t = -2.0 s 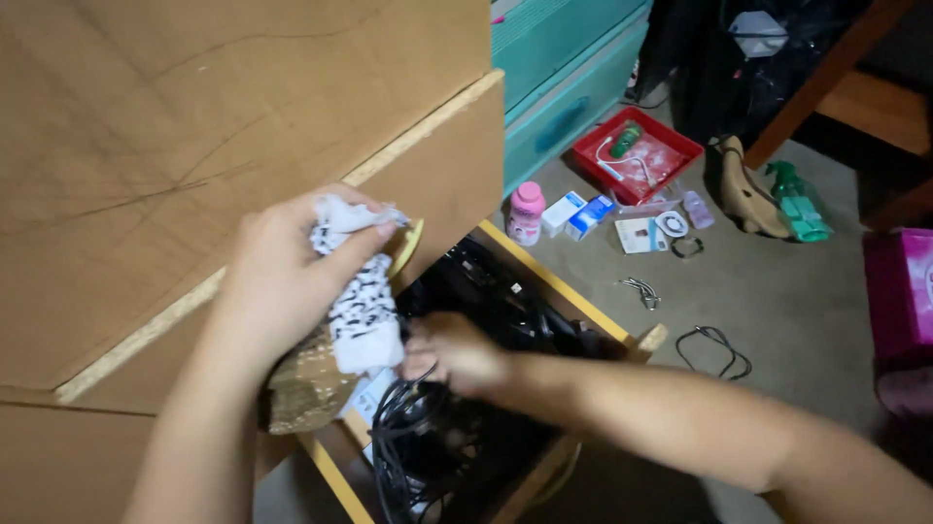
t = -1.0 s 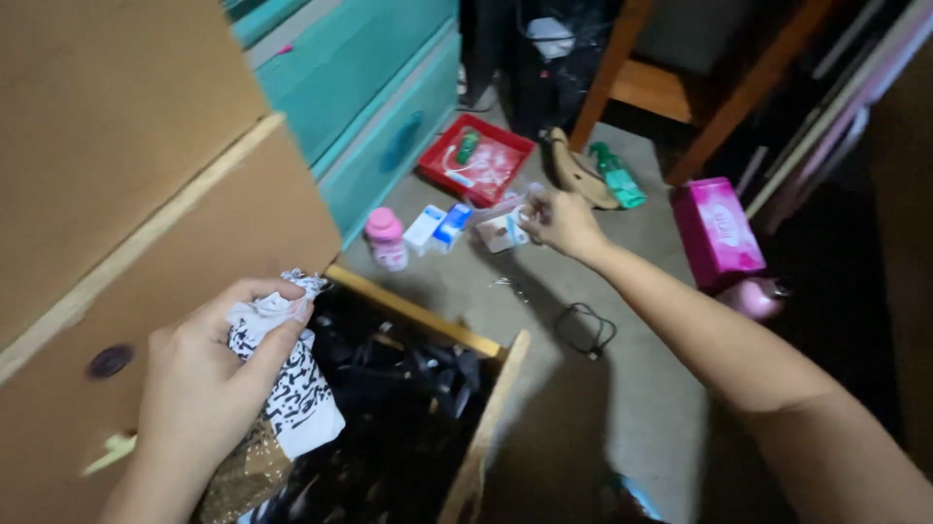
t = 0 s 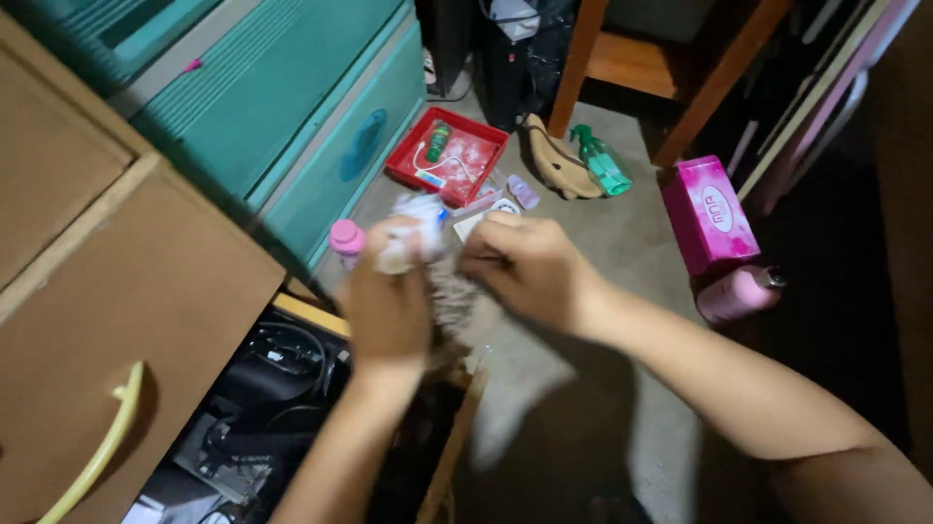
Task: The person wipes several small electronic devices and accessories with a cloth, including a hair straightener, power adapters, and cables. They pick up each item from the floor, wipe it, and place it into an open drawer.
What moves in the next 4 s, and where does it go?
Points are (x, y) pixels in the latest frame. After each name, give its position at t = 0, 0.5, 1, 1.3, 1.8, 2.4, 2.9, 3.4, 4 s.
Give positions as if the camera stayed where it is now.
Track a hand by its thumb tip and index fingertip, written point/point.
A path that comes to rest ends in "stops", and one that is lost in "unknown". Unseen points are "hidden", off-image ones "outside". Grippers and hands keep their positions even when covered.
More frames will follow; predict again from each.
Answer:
white, black-patterned and brown cloth: (442, 291) (322, 313) (396, 324) (343, 363) (89, 432) (113, 424) (326, 333) (353, 299) (348, 294)
thin black cable: (464, 266) (493, 190) (442, 154) (322, 187) (247, 497) hidden hidden hidden hidden
silver metal chain bracelet: (495, 290) (495, 290) (495, 290) (495, 290) (495, 290) (495, 290) (495, 290) (495, 277) (512, 234)
left hand: (409, 233)/(414, 227) (311, 233)/(308, 241) (374, 237)/(370, 242) (328, 288)/(323, 270) outside/(6, 348) (37, 355)/(61, 339) (296, 271)/(306, 277) (314, 238)/(337, 252) (308, 238)/(337, 259)
right hand: (455, 265)/(470, 266) (660, 102)/(661, 109) (435, 263)/(412, 202) (335, 197)/(349, 259) (235, 466)/(250, 469) outside/(244, 472) (488, 255)/(486, 249) (484, 283)/(490, 266) (512, 229)/(505, 219)

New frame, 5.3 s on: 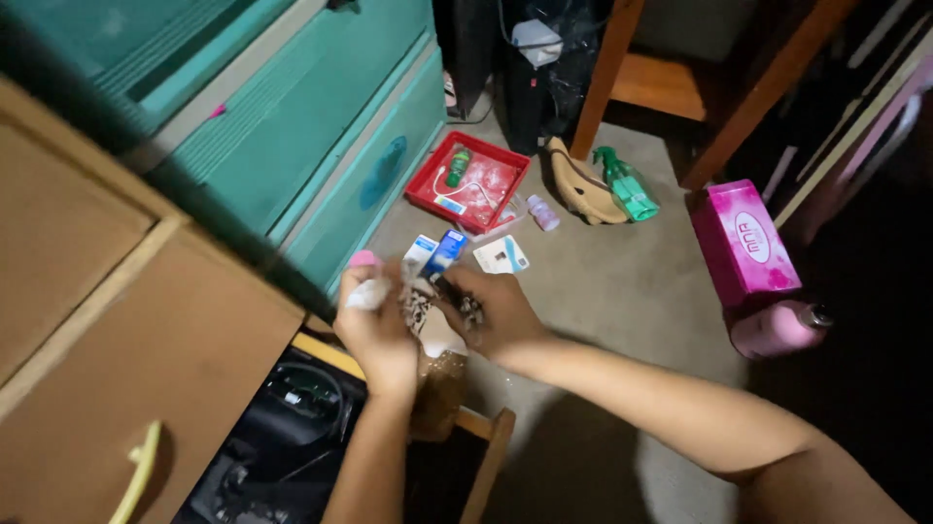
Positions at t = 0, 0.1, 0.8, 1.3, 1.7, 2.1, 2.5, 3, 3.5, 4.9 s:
white, black-patterned and brown cloth: (433, 332) (423, 341) (163, 450) outside outside outside outside (306, 420) (365, 381) (351, 352)
silver metal chain bracelet: (469, 309) (448, 338) hidden hidden hidden hidden hidden hidden hidden hidden
dark ring bracelet: (450, 293) (427, 319) (331, 434) hidden hidden hidden hidden hidden hidden hidden
round white disc accessory: hidden hidden (349, 448) (285, 501) outside stops
clear case with white ID card: (501, 256) (501, 256) (501, 256) (501, 256) (501, 256) (501, 256) (501, 256) (501, 256) (495, 267) (459, 286)
left hand: (389, 274)/(387, 280) (367, 273)/(372, 281) (124, 420)/(146, 387) outside outside outside outside (316, 417)/(309, 385) (358, 335)/(355, 332) (294, 290)/(316, 291)
right hand: (433, 303)/(433, 297) (417, 310)/(417, 307) (358, 397)/(364, 385) (303, 440)/(280, 436) (284, 437)/(289, 423) (338, 425)/(351, 410) (308, 489)/(309, 458) (486, 256)/(493, 243) (485, 282)/(526, 253) (457, 281)/(467, 242)

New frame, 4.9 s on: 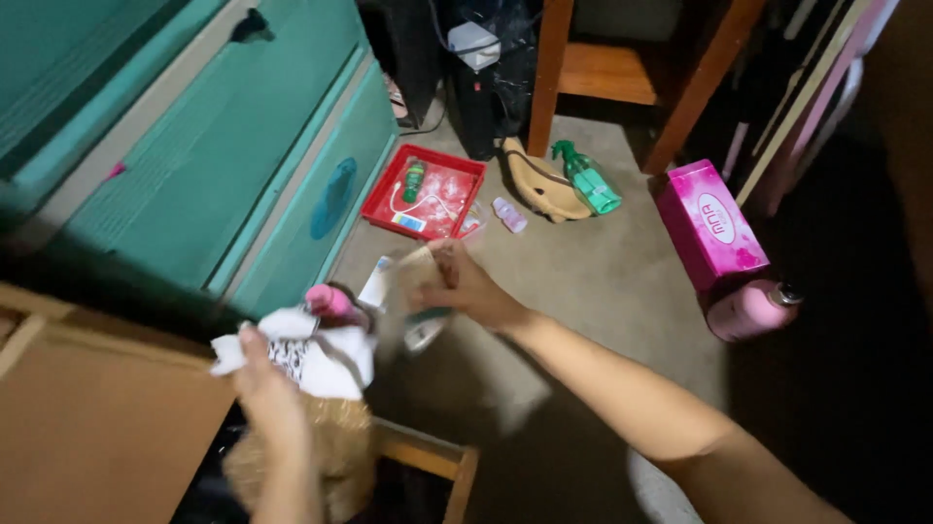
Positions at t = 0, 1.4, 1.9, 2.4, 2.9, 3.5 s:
white, black-patterned and brown cloth: (318, 386) (376, 414) (326, 359) (218, 469) (209, 474) outside
clear case with white ID card: (421, 303) (381, 381) (334, 341) (241, 459) (227, 475) (349, 479)
left hand: (247, 331)/(273, 327) (320, 324)/(328, 325) (245, 325)/(256, 318) (64, 428)/(147, 425) (76, 478)/(115, 480) outside
right hand: (419, 298)/(425, 256) (349, 340)/(323, 309) (360, 351)/(343, 351) (290, 500)/(248, 429) outside/(205, 455) (338, 424)/(315, 385)

